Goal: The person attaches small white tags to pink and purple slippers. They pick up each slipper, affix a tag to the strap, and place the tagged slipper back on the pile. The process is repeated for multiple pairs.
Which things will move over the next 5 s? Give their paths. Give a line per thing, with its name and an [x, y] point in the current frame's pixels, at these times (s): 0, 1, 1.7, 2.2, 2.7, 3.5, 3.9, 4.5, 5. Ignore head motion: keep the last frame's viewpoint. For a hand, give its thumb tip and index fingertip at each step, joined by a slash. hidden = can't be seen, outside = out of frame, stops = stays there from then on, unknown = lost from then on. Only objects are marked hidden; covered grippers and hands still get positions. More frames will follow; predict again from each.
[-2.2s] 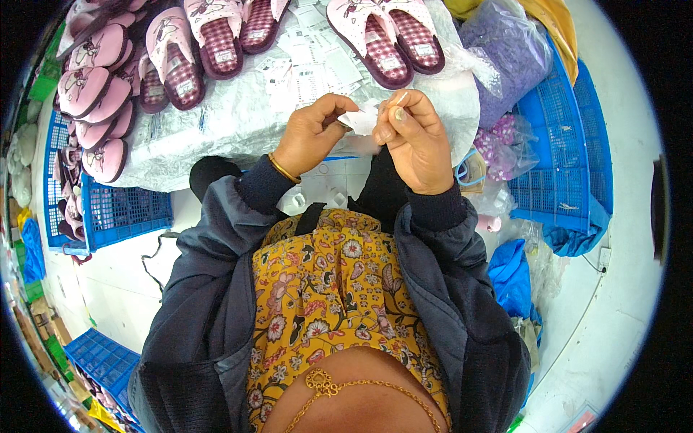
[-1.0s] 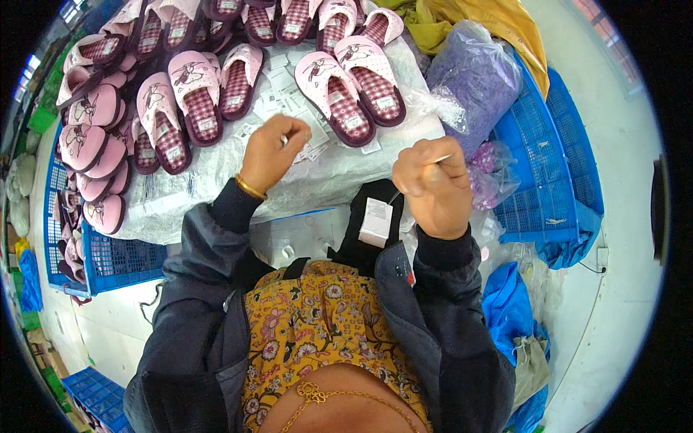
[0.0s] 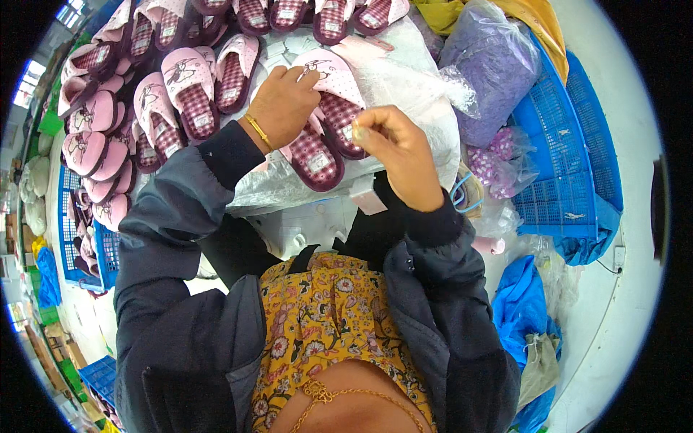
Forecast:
bunch of paper tags on a string: [366, 196] [350, 202] [352, 202] [351, 197] [340, 191] [340, 199] [341, 201] [337, 194] [334, 200]
left hand: [303, 108]/[310, 95] [312, 105]/[321, 100] [316, 107]/[319, 99] [309, 99]/[311, 86] [294, 116]/[294, 108] [294, 130]/[306, 120] [300, 128]/[308, 119] [295, 117]/[300, 109] [293, 109]/[293, 103]
right hand: [359, 135]/[358, 129] [334, 124]/[341, 109] [327, 117]/[340, 108] [329, 108]/[333, 102] [339, 99]/[336, 92] [322, 138]/[321, 123] [317, 134]/[319, 120] [334, 137]/[342, 121] [341, 180]/[351, 167]

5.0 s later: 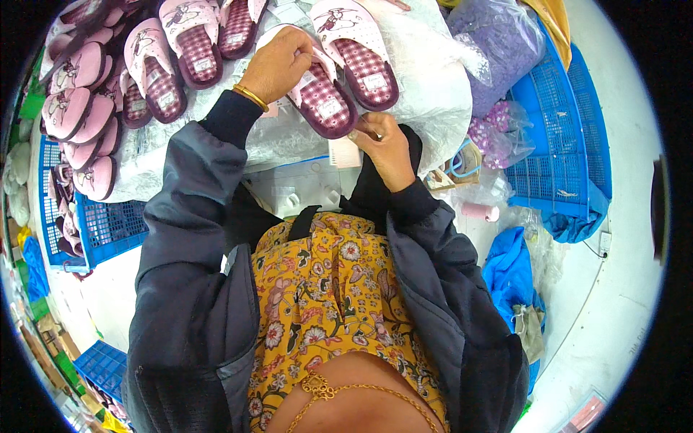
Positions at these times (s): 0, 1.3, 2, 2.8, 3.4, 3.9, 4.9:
pink slipper with plaid insole: [310, 84] [294, 68] stops
bunch of paper tags on a string: [344, 153] [373, 100] [370, 111] [360, 111] [355, 110] [350, 117] [336, 113]
left hand: [309, 54]/[308, 49] [314, 49]/[315, 43] [312, 57]/[317, 59] [357, 83]/[353, 79] [360, 76]/[356, 76] [355, 73]/[358, 73] [293, 76]/[293, 70]
right hand: [354, 132]/[363, 120] [376, 87]/[371, 70] [366, 89]/[368, 84] [373, 75]/[377, 75] [370, 69]/[367, 74] [367, 71]/[360, 74] [320, 72]/[324, 33]

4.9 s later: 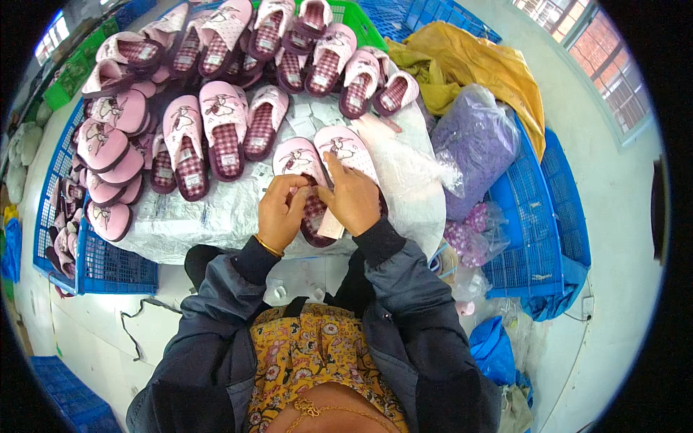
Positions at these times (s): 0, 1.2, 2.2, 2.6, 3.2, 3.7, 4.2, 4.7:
pink slipper with plaid insole: [185, 146] [185, 146] [196, 168] stops
pink slipper with plaid insole: [224, 128] [224, 128] [238, 167] stops
pale pink paper tag: hidden hidden hidden hidden hidden [368, 130] [358, 131] [313, 213]
left hand: [302, 189]/[302, 184] [266, 194]/[263, 189] [201, 180]/[186, 162] [202, 197]/[196, 185] [218, 196]/[214, 187] [231, 199]/[226, 189] [259, 193]/[259, 183] [310, 202]/[318, 196]
right hand: [323, 188]/[330, 156] [261, 123]/[262, 110] [237, 192]/[241, 161] [366, 136]/[372, 125] [376, 133]/[385, 128] [375, 127]/[377, 131] [359, 140]/[359, 142] [377, 222]/[386, 209]

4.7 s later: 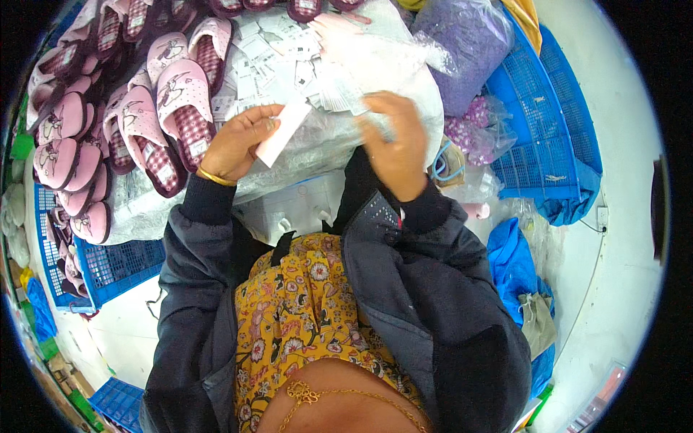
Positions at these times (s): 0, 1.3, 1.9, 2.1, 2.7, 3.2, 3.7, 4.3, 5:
pale pink paper tag: [284, 132] [337, 170] [332, 204] [329, 206] [315, 171] [311, 144] [315, 144] [318, 146] [316, 160]
thin white tag string with needle: hidden [365, 197] [351, 173] [354, 165] [341, 185] [324, 198] [321, 198] [324, 196] [324, 180]
left hand: [276, 121]/[285, 112] [334, 148]/[335, 154] [334, 191]/[331, 193] [331, 195]/[327, 198] [305, 161]/[305, 160] [292, 142]/[294, 134] [298, 144]/[299, 136] [296, 146]/[300, 138] [301, 168]/[308, 161]
right hand: [358, 125]/[366, 107] [358, 187]/[360, 188] [355, 173]/[339, 157] [354, 163]/[339, 155] [345, 176]/[343, 172] [318, 182]/[321, 166] [316, 182]/[316, 171] [320, 179]/[319, 172] [325, 175]/[325, 166]

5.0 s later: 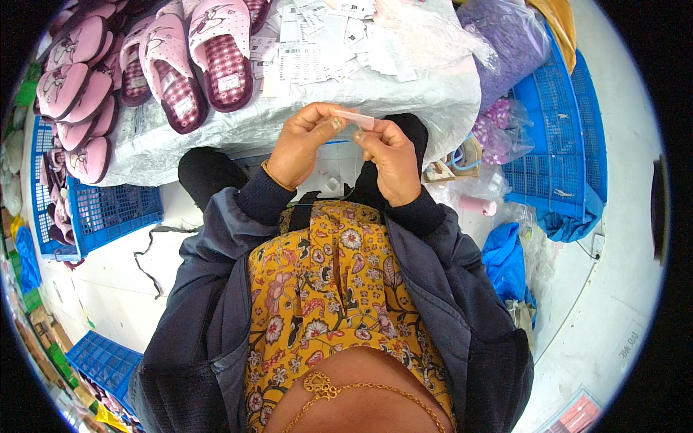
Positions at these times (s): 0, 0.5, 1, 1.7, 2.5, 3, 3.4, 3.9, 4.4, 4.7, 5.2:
pale pink paper tag: [353, 118] [321, 154] [326, 167] [321, 177] hidden hidden [332, 162] hidden hidden hidden hidden
thin white tag string with needle: [358, 141] [354, 150] [351, 145] [348, 152] [345, 131] [345, 135] [340, 98] [326, 109] [326, 123] [330, 140] [335, 131]
white barcode label: hidden hidden hidden [295, 64] [299, 66] [301, 66] [307, 79] [315, 110] [312, 139] [312, 157] [315, 157]
left hand: [338, 123]/[346, 117] [319, 144]/[324, 140] [327, 155]/[327, 142] [337, 151]/[337, 147] [298, 91]/[294, 66] [292, 91]/[291, 81] [307, 122]/[311, 116] [313, 122]/[310, 116] [313, 131]/[312, 131] [323, 144]/[316, 144] [319, 132]/[321, 129]
right hand: [359, 136]/[359, 128] [352, 150]/[353, 138] [348, 151]/[350, 135] [346, 162]/[348, 151] [347, 134]/[347, 119] [347, 139]/[345, 123] [347, 103]/[345, 100] [327, 109]/[328, 103] [330, 120]/[331, 113] [332, 140]/[333, 130] [337, 133]/[339, 122]

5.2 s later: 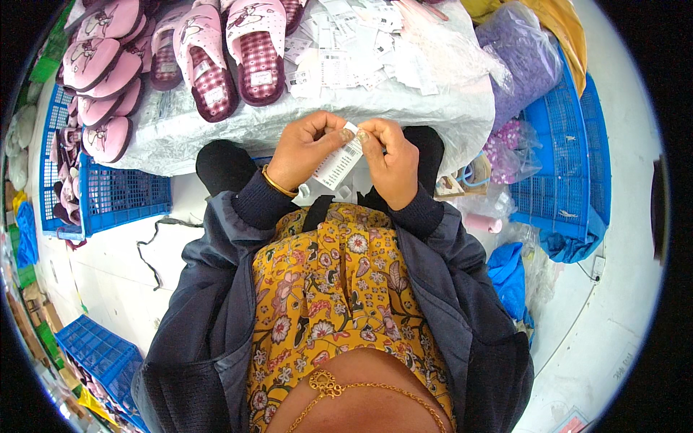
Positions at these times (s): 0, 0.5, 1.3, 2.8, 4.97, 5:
thin white tag string with needle: [361, 135] [363, 136] [365, 119] [360, 132] [379, 138] [380, 136]
white barcode label: [340, 158] [339, 147] [349, 147] [362, 129] [379, 172] [382, 170]
left hand: [346, 134]/[347, 133] [339, 127]/[338, 125] [344, 126]/[343, 128] [346, 140]/[348, 131] [345, 35]/[344, 28] [349, 34]/[346, 26]
right hand: [363, 137]/[365, 127] [361, 138]/[366, 120] [365, 119]/[367, 114] [358, 136]/[360, 118] [382, 140]/[382, 140] [383, 139]/[383, 138]

